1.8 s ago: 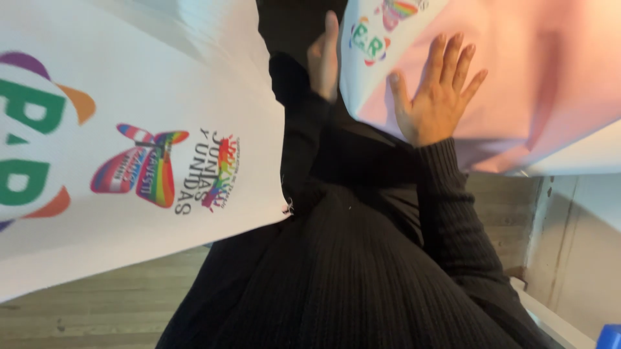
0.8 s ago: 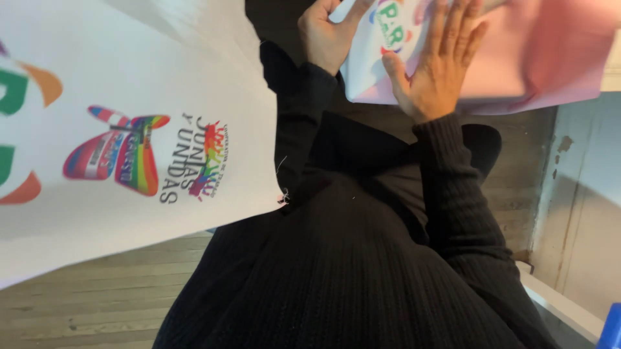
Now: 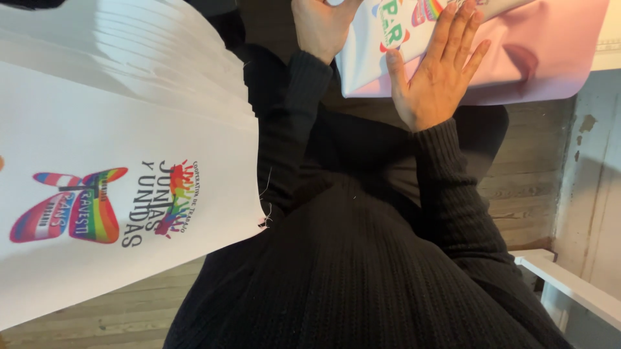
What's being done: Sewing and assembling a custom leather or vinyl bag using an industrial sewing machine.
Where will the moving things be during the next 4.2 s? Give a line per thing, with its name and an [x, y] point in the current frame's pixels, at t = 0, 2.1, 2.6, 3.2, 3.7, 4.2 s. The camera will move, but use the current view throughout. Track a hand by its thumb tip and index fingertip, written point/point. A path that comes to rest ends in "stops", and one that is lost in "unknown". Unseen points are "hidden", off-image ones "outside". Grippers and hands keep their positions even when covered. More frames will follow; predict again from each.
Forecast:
pink, white and black vinyl bag: [471, 48] [459, 85] [517, 110] [568, 117] [535, 109] [527, 108]
left hand: outside outside outside [394, 73]/[401, 19] outside outside
right hand: [390, 52]/[459, 6] [508, 134]/[525, 117] [569, 125]/[606, 130] outside outside outside

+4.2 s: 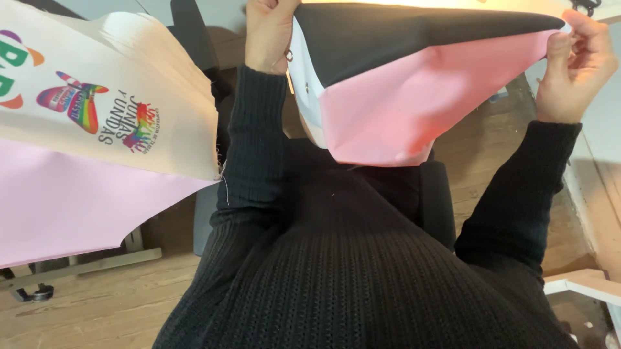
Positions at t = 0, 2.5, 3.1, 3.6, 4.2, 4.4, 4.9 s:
pink, white and black vinyl bag: [408, 78] [377, 115] [379, 70] [332, 86] [311, 73] [314, 74] [317, 78]
left hand: outside/[302, 0] [285, 43]/[272, 34] outside/[260, 0] outside [280, 89]/[298, 86] [278, 82]/[299, 88] [274, 79]/[295, 93]
right hand: [558, 31]/[563, 23] [470, 41]/[474, 30] [498, 62]/[498, 55] [362, 101]/[358, 94] [318, 59]/[327, 57] [320, 53]/[331, 54] [318, 70]/[338, 44]

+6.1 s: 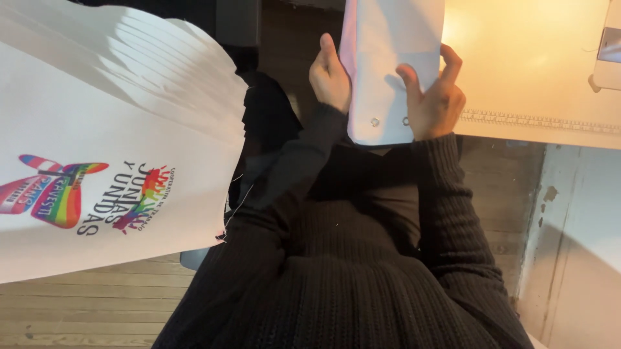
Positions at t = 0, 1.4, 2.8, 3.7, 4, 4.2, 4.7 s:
pink, white and black vinyl bag: [390, 63] [400, 72] [387, 77] [372, 78] [380, 74] [379, 70] [365, 70]
left hand: [325, 41]/[345, 65] [353, 63]/[350, 78] [341, 90]/[352, 95] [335, 106]/[342, 105] [337, 109]/[343, 115] [329, 98]/[341, 99] [333, 95]/[332, 110]
right hand: [399, 67]/[441, 49] [445, 89]/[452, 102] [417, 73]/[436, 81] [406, 66]/[426, 73] [408, 73]/[429, 80] [403, 78]/[424, 86] [396, 40]/[412, 67]

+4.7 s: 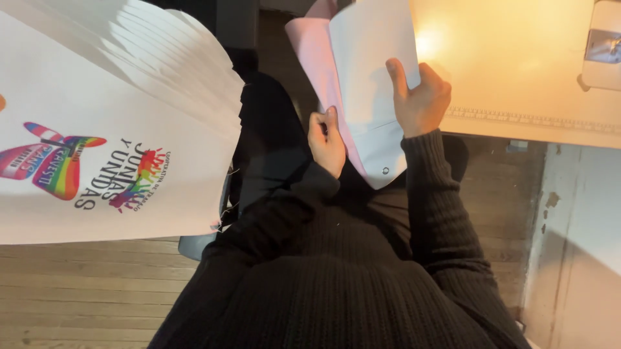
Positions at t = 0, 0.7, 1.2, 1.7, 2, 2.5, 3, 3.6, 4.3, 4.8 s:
pink, white and black vinyl bag: [361, 87] [356, 89] [355, 91] [357, 91] [358, 93] [363, 100] [359, 97] [361, 100] [369, 109] [364, 116]
left hand: [331, 111]/[331, 124] [329, 117]/[332, 127] [330, 121]/[335, 130] [330, 121]/[335, 129] [333, 125]/[337, 135] [335, 108]/[341, 110] [337, 112]/[335, 126] [337, 117]/[332, 131] [331, 109]/[328, 107] [332, 112]/[326, 128]
right hand: [389, 60]/[405, 85] [396, 65]/[411, 90] [392, 71]/[416, 101] [395, 75]/[415, 99] [393, 83]/[415, 107] [392, 82]/[406, 80] [387, 68]/[397, 79] [393, 78]/[402, 87] [400, 87]/[410, 99] [392, 75]/[417, 90]

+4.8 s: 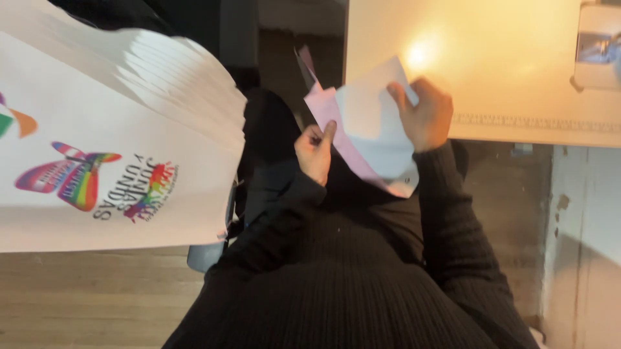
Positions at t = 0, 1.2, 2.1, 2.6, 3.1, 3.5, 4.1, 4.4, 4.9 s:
pink, white and black vinyl bag: [364, 126] [365, 128] [418, 142] outside outside outside outside [567, 344] [521, 348]
left hand: [333, 123]/[328, 139] [335, 132]/[330, 146] [398, 143]/[378, 152] outside outside outside outside [612, 245]/outside [589, 233]/[603, 224]
right hand: [389, 85]/[413, 99] [400, 103]/[416, 113] [516, 145]/[502, 155] outside outside outside outside outside outside

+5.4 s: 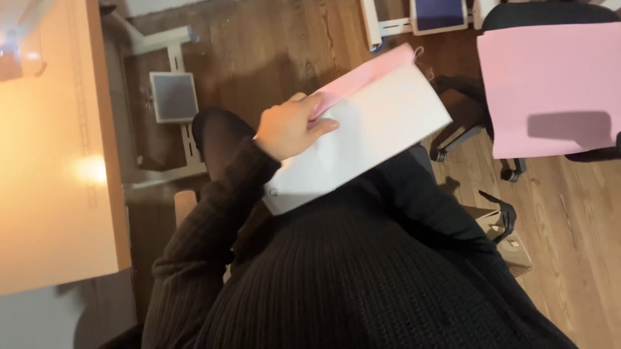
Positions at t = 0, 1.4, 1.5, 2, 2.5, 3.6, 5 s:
pink, white and black vinyl bag: [354, 131] [321, 101] [306, 95] [312, 99] [317, 99] [319, 106] [317, 111]
left hand: [330, 128]/[322, 106] [306, 115]/[298, 106] [305, 113]/[297, 105] [311, 112]/[300, 98] [301, 114]/[293, 104] [290, 126]/[287, 119] [265, 116]/[259, 110]
right hand: [409, 122]/[403, 114] [418, 48]/[413, 47] [419, 10]/[413, 4] [324, 106]/[320, 97] [343, 103]/[343, 96] [335, 118]/[338, 110] [323, 114]/[325, 105]

